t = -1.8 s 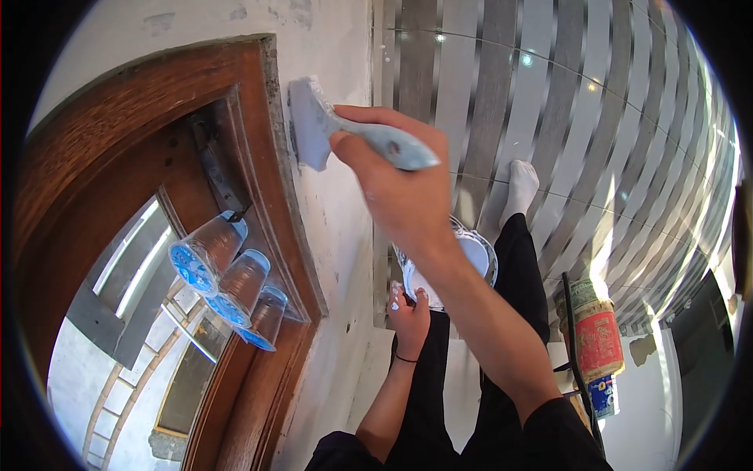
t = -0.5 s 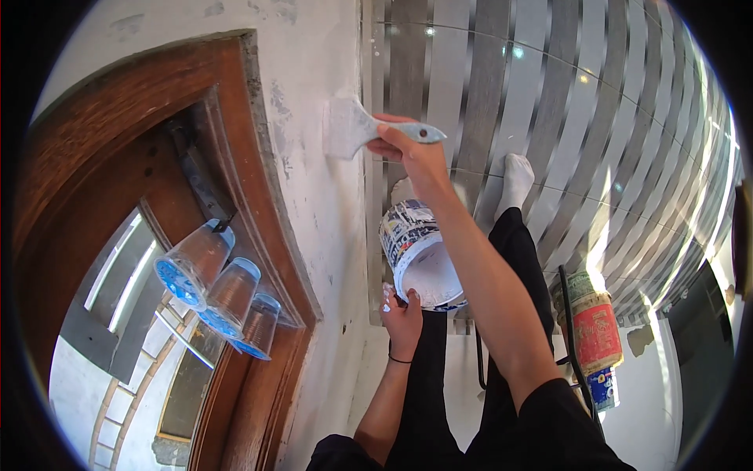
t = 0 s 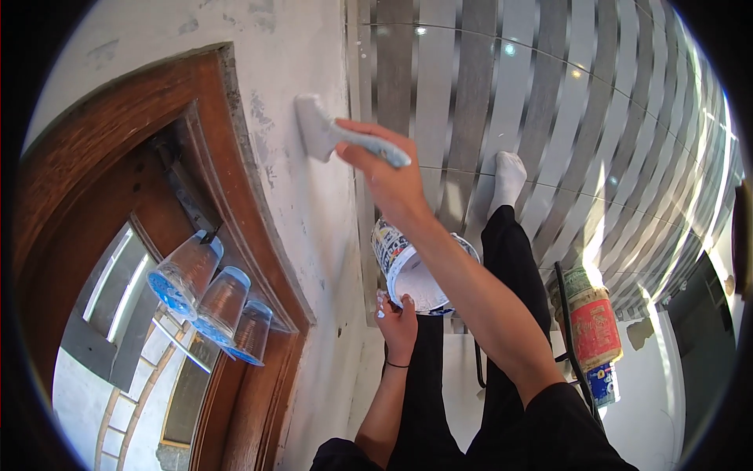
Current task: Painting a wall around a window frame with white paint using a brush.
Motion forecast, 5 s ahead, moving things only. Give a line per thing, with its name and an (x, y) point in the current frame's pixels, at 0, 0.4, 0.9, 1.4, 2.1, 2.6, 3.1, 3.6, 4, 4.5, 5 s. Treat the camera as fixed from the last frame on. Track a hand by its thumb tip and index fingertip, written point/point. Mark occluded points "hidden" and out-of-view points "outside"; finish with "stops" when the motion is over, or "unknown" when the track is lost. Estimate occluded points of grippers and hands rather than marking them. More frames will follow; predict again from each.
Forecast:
wide paintbrush with light blue handle: (337, 135) (345, 134) (363, 99) (344, 126) (348, 109) (377, 86) (317, 142) (367, 108) (339, 188) (363, 126) (341, 160)
small patterned bucket of white paint: (416, 266) (424, 265) (420, 259) (419, 269) (414, 268) (426, 257) (445, 258) (425, 260) (447, 256) (425, 259) (446, 256)
right hand: (341, 146)/(338, 129) (376, 135)/(357, 118) (377, 96)/(369, 90) (351, 135)/(349, 118) (351, 121)/(351, 109) (381, 93)/(381, 82) (323, 159)/(315, 136) (369, 115)/(366, 107) (349, 195)/(344, 176) (376, 123)/(370, 115) (347, 172)/(338, 154)

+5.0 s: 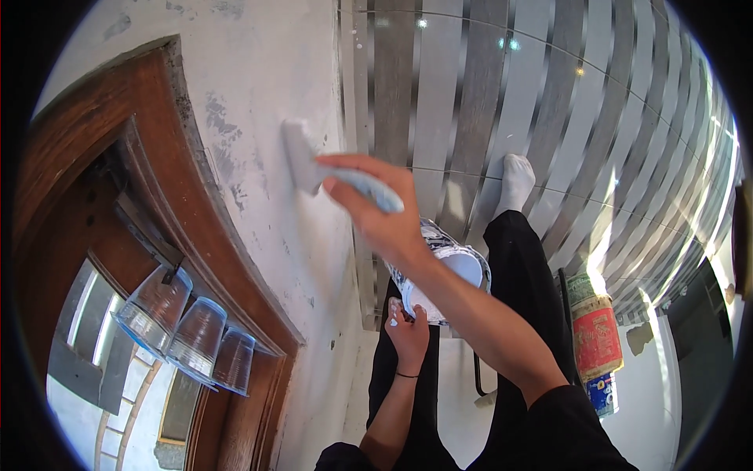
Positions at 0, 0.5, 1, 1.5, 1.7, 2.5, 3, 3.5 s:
wide paintbrush with light blue handle: (326, 171) (336, 176) (322, 184) (320, 194) (328, 179) (328, 177) (321, 192) (346, 136)
small patterned bucket of white paint: (447, 268) (427, 278) (449, 269) (432, 273) (422, 274) stops
right hand: (333, 185)/(323, 163) (360, 176)/(348, 160) (330, 195)/(320, 181) (350, 193)/(338, 181) (357, 179)/(347, 166) (369, 178)/(356, 161) (357, 194)/(344, 177) (351, 147)/(346, 139)

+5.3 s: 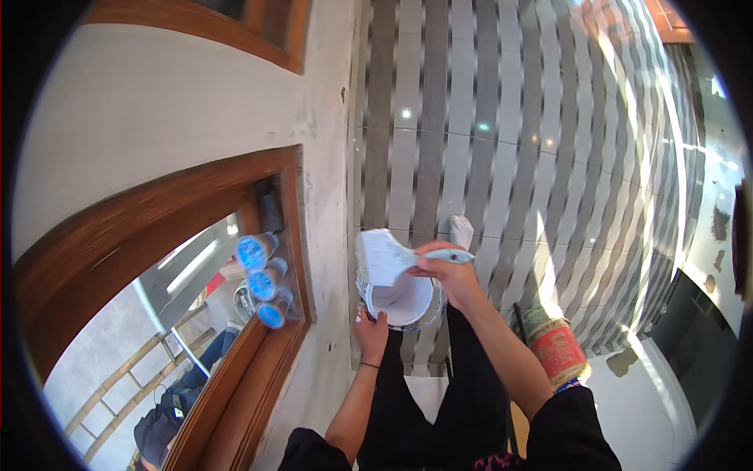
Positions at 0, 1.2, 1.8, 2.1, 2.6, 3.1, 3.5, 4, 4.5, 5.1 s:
wide paintbrush with light blue handle: (404, 257) outside outside outside outside (470, 408) (431, 309) (411, 250) (408, 247) (424, 266)
small patterned bucket of white paint: (398, 294) outside outside outside outside (434, 384) (412, 290) (404, 254) (404, 251) (386, 265)
left hand: (383, 313)/(372, 310) outside outside outside outside (407, 402)/(388, 399) (399, 316)/(387, 316) (389, 270)/(378, 272) (390, 270)/(380, 273) (375, 286)/(366, 290)
right hand: (424, 262)/(420, 253) outside unknown

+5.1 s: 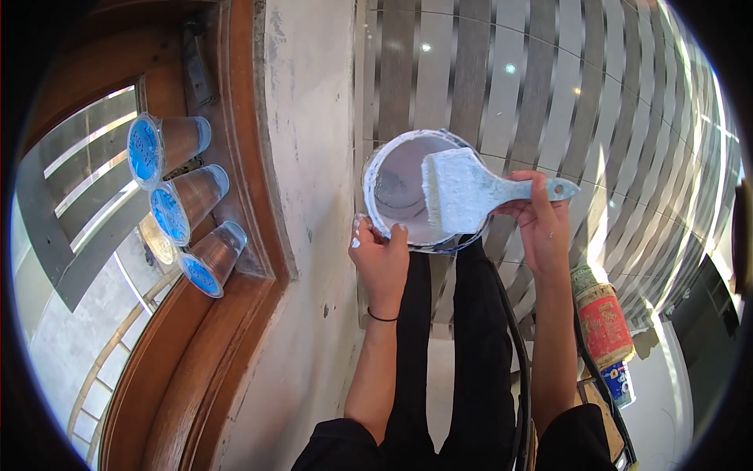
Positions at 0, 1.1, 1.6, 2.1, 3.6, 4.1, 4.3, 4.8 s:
wide paintbrush with light blue handle: (488, 191) (338, 134) (347, 116) (354, 102) (332, 124) (323, 135) (357, 134) (340, 163)
small patterned bucket of white paint: (418, 191) (439, 217) (438, 220) (431, 210) (441, 223) stops
left hand: (399, 225)/(383, 231) (413, 240)/(402, 241) (402, 237)/(406, 244) (407, 232)/(407, 237) (425, 254)/(408, 240) (419, 248)/(402, 236) (424, 246)/(407, 235) (427, 249)/(412, 239)
right hand: (535, 179)/(514, 177) (371, 121)/(359, 119) (384, 107)/(369, 106) (380, 95)/(372, 93) (357, 118)/(350, 114) (358, 127)/(349, 121) (379, 131)/(377, 126) (368, 158)/(363, 149)

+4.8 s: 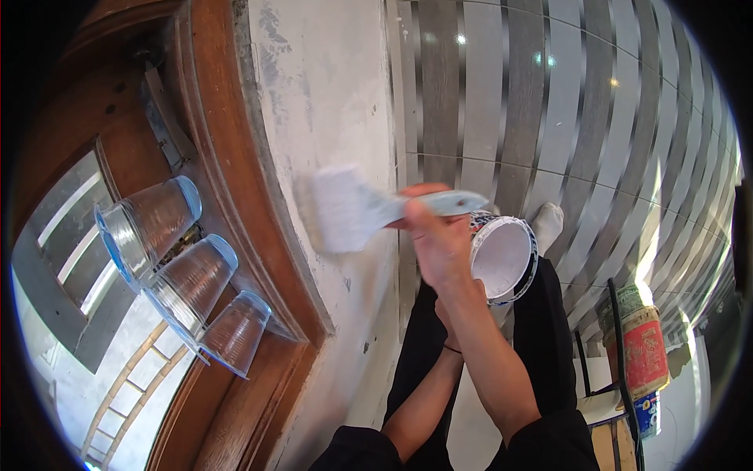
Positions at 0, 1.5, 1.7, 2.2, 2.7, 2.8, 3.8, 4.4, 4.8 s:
wide paintbrush with light blue handle: (379, 208) (381, 166) (405, 163) (421, 158) (382, 131) (356, 139) (416, 140) (377, 202) (423, 149)
left hand: (476, 283)/(460, 270) (480, 280)/(469, 278) (482, 285)/(472, 284) (465, 274)/(459, 270) (481, 286)/(467, 276) (477, 282)/(462, 276) (480, 278)/(469, 267) (472, 269)/(463, 269) (471, 272)/(453, 261)
right hand: (415, 203)/(408, 188) (407, 160)/(401, 151) (433, 160)/(426, 150) (435, 159)/(434, 151) (378, 128)/(380, 120) (351, 141)/(356, 125) (414, 144)/(414, 131) (389, 204)/(374, 191) (427, 151)/(421, 141)

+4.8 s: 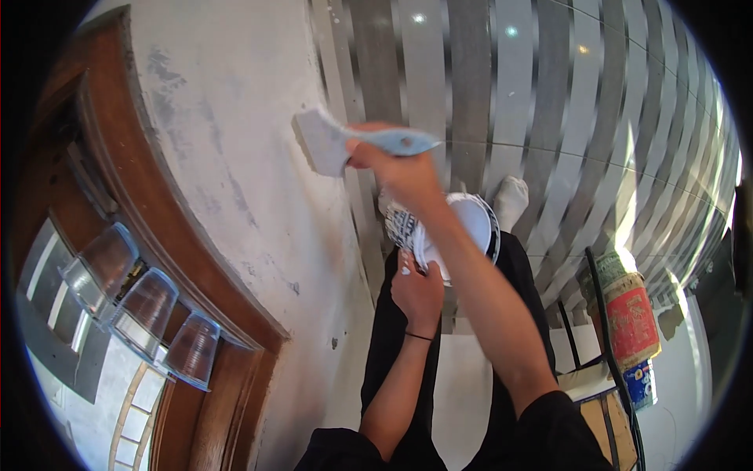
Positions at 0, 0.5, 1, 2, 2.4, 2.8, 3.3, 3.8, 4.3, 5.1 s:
wide paintbrush with light blue handle: (348, 142) (466, 241) (431, 229) (483, 230) (455, 197) (335, 138) (351, 133) (333, 189) (311, 100) (316, 111)
small patterned bucket of white paint: (447, 233) (426, 225) (439, 229) (429, 225) (417, 228) (427, 229) (439, 231) (455, 230) (422, 231) (427, 227)
left hand: (427, 259)/(408, 249) (414, 259)/(398, 262) (427, 262)/(413, 269) (420, 259)/(408, 265) (407, 259)/(396, 262) (419, 263)/(407, 263) (431, 263)/(406, 257) (436, 266)/(419, 264) (429, 265)/(405, 259) (430, 260)/(407, 253)
right hand: (351, 144)/(347, 134) (479, 254)/(471, 229) (433, 235)/(429, 219) (504, 239)/(491, 218) (489, 197)/(463, 182) (338, 139)/(334, 132) (355, 136)/(351, 129) (342, 198)/(333, 175) (314, 98)/(312, 93) (323, 117)/(316, 108)

